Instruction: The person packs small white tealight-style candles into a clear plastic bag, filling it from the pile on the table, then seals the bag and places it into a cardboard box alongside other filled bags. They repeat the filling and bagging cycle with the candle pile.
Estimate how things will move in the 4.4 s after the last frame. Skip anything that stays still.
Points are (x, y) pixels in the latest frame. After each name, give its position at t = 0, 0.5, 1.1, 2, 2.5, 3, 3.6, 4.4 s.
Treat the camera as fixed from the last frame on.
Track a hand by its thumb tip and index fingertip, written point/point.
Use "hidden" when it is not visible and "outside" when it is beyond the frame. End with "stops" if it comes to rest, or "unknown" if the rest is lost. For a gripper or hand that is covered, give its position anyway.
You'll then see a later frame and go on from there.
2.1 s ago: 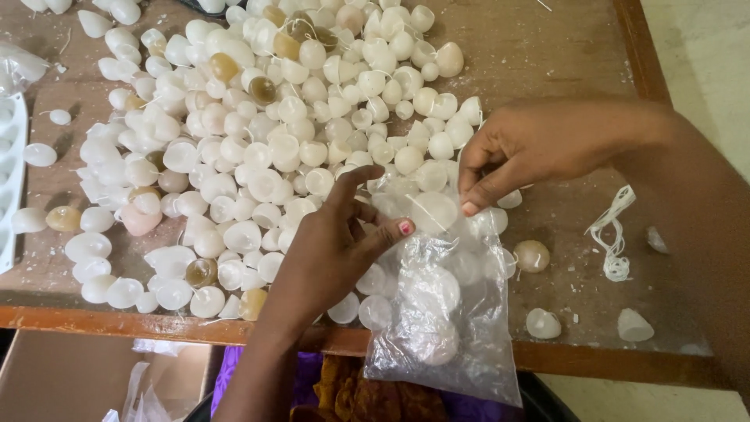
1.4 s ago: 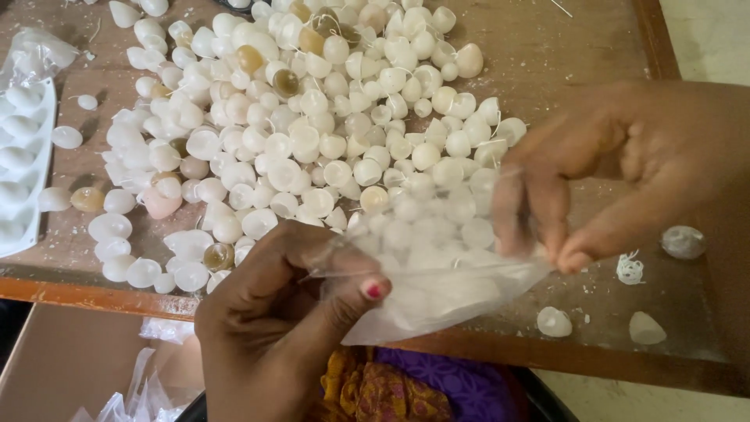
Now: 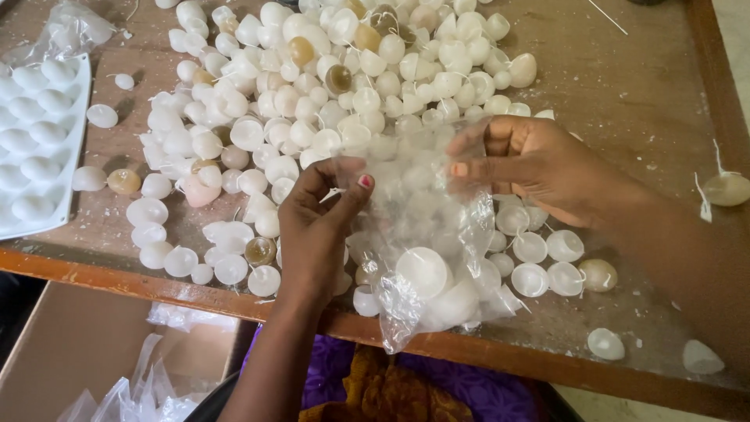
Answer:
clear plastic bag of candles: (422, 240) (429, 237) (426, 243) (427, 236) (426, 238) (429, 245) (426, 218) (436, 218)
left hand: (366, 182)/(364, 171) (357, 176)/(355, 164) (343, 179)/(351, 181) (343, 195)/(357, 203) (384, 184)/(378, 187) (393, 180)/(395, 175) (361, 160)/(358, 154) (385, 187)/(386, 178)
right hand: (466, 169)/(455, 160) (461, 147)/(451, 125) (471, 138)/(456, 144) (442, 162)/(434, 148) (437, 164)/(435, 127) (431, 175)/(427, 160) (456, 138)/(446, 127) (464, 158)/(451, 146)

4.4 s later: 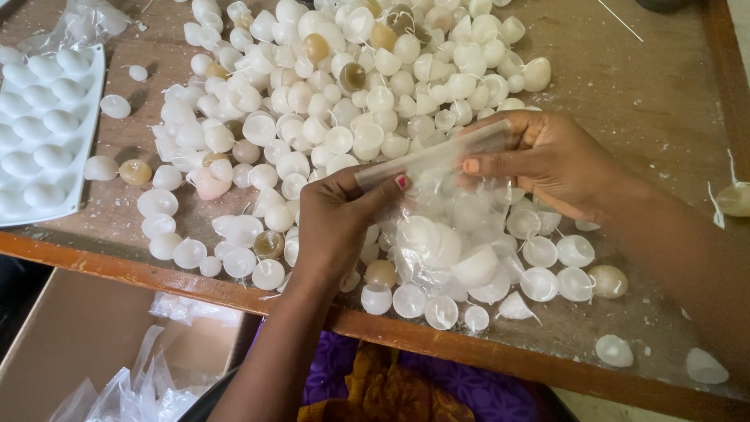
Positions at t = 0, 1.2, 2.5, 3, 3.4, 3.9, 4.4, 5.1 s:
clear plastic bag of candles: (448, 217) (446, 236) (56, 414) (164, 356) (172, 351) (198, 311) (172, 315) (185, 309)
left hand: (398, 183)/(399, 175) (368, 219)/(395, 217) (62, 404)/(66, 363) (162, 343)/(170, 337) (176, 338)/(181, 337) (193, 305)/(200, 300) (173, 306)/(170, 298) (191, 301)/(156, 315)
right hand: (479, 157)/(465, 145) (459, 217)/(450, 187) (117, 381)/(130, 376) (196, 318)/(199, 313) (233, 280)/(231, 277) (228, 290)/(228, 280) (224, 295)/(223, 284) (234, 295)/(233, 284)

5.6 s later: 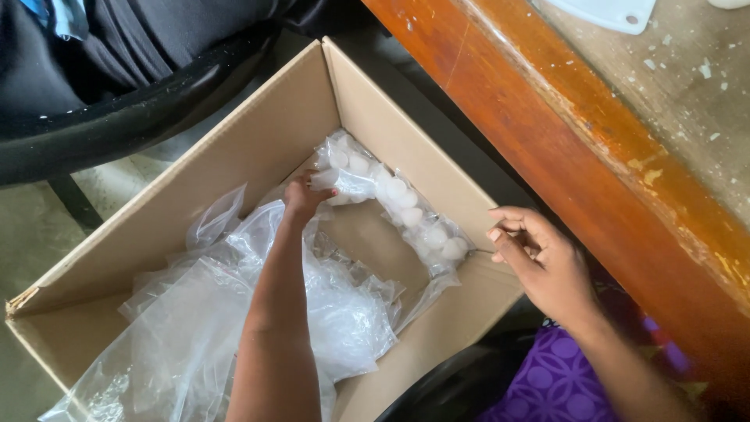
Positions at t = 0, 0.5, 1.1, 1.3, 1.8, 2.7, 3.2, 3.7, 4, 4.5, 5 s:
clear plastic bag of candles: (342, 182) (340, 188) (331, 156) (344, 154) (349, 158) (346, 160) (343, 153) stops
left hand: (338, 194)/(317, 173) (331, 198)/(320, 184) (323, 164)/(312, 155) (362, 159)/(358, 149) (373, 176)/(354, 156) (363, 179)/(356, 153) outside outside outside (333, 276)/(353, 264) (288, 254)/(286, 240)
right hand: (495, 238)/(493, 216) (496, 236)/(494, 215) (494, 242)/(493, 220) (492, 242)/(490, 221) (490, 247)/(488, 226) (496, 257)/(491, 232) outside unknown

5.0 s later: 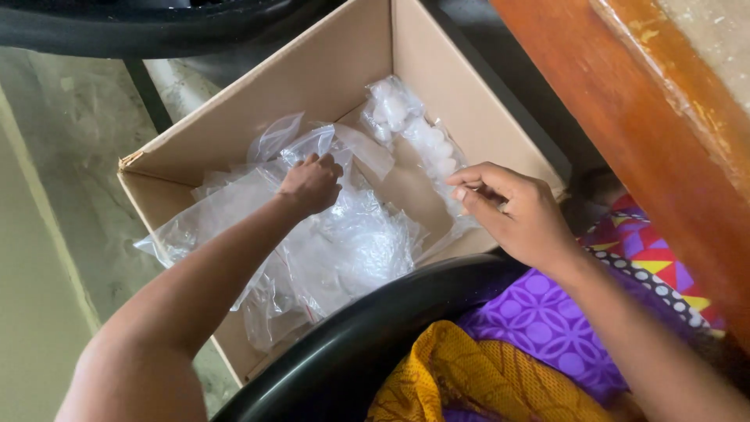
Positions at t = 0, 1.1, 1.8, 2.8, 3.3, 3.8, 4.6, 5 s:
clear plastic bag: (322, 164) (541, 118) outside outside outside outside outside outside
left hand: (338, 187)/(337, 177) (535, 75)/(549, 15) unknown
right hand: (462, 199)/(453, 184) (544, 261)/(619, 198) outside outside outside unknown

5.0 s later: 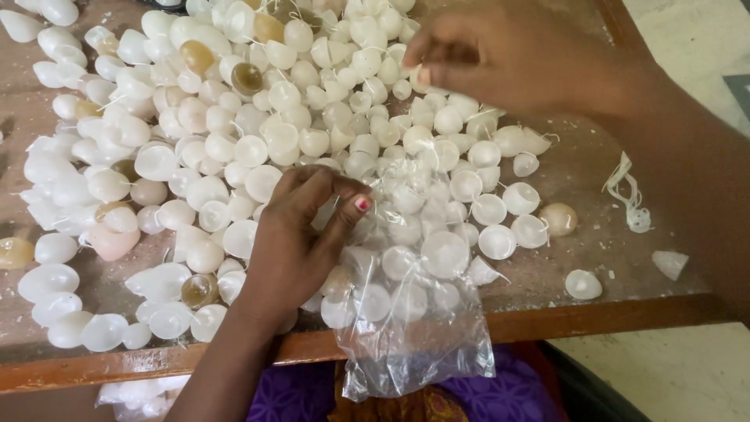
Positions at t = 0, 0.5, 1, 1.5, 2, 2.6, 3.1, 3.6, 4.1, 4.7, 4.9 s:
clear plastic bag: (410, 281) (408, 269) (409, 266) (398, 285) (391, 283) (390, 275) (381, 284) (382, 291) (383, 267) (193, 388) (170, 413)
white cone candle: hidden (405, 70) (355, 93) (370, 196) (409, 311) (393, 324) (386, 328) (386, 332) (387, 331) (279, 400) outside
pale pinkish cone candle: (436, 34) (436, 34) (436, 34) (436, 34) (436, 34) (443, 53) (338, 160) (360, 248) (375, 263) (260, 371) (233, 401)
left hand: (363, 203)/(357, 193) (339, 188)/(335, 165) (346, 189)/(337, 181) (353, 205)/(331, 194) (350, 199)/(327, 189) (345, 198)/(331, 187) (342, 202)/(326, 189) (339, 200)/(320, 196) (314, 202)/(307, 201) outside outside
right hand: (424, 86)/(413, 70) (407, 95)/(393, 48) (352, 75)/(351, 84) (356, 186)/(372, 201) (415, 22)/(423, 16) (435, 74)/(434, 41) (323, 126)/(328, 124) (327, 166)/(364, 202) (336, 111)/(351, 131) (314, 218)/(322, 215) (362, 284)/(349, 275)

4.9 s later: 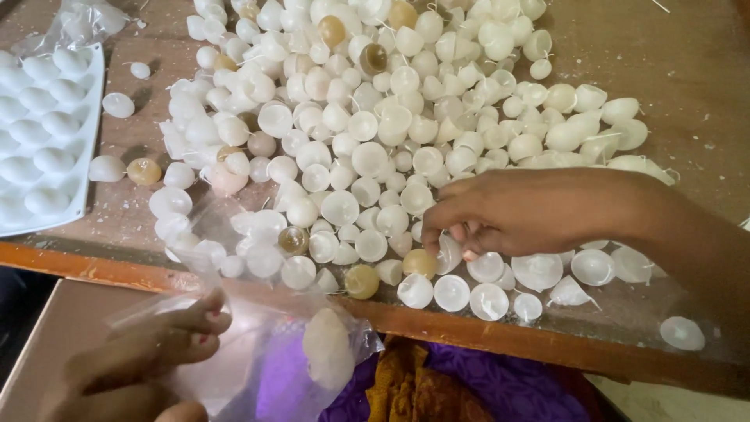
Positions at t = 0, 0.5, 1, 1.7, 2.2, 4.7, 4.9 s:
clear plastic bag: (275, 328) (272, 349) (252, 341) (388, 179) (432, 208) (480, 157) (451, 186)
white cone candle: (332, 363) (292, 380) (283, 360) (382, 295) (459, 245) (449, 264) (428, 270)
pale pinkish cone candle: (325, 334) (289, 357) (280, 337) (369, 266) (448, 202) (509, 258) (481, 262)
translucent white cone candle: (394, 123) (394, 123) (366, 123) outside (381, 105) (524, 225) (492, 224)
off-white cone candle: (446, 253) (461, 222) (473, 197) (493, 159) (493, 159) hidden hidden
left hand: (209, 398)/(204, 371) (266, 355)/(239, 362) (257, 329)/(230, 334) (367, 174)/(324, 179) (368, 143)/(359, 140) (400, 153)/(450, 150) (372, 159)/(430, 143)
right hand: (454, 261)/(439, 252) (476, 229)/(475, 218) (363, 165)/(381, 140) (427, 26)/outside (391, 96)/(371, 80) unknown

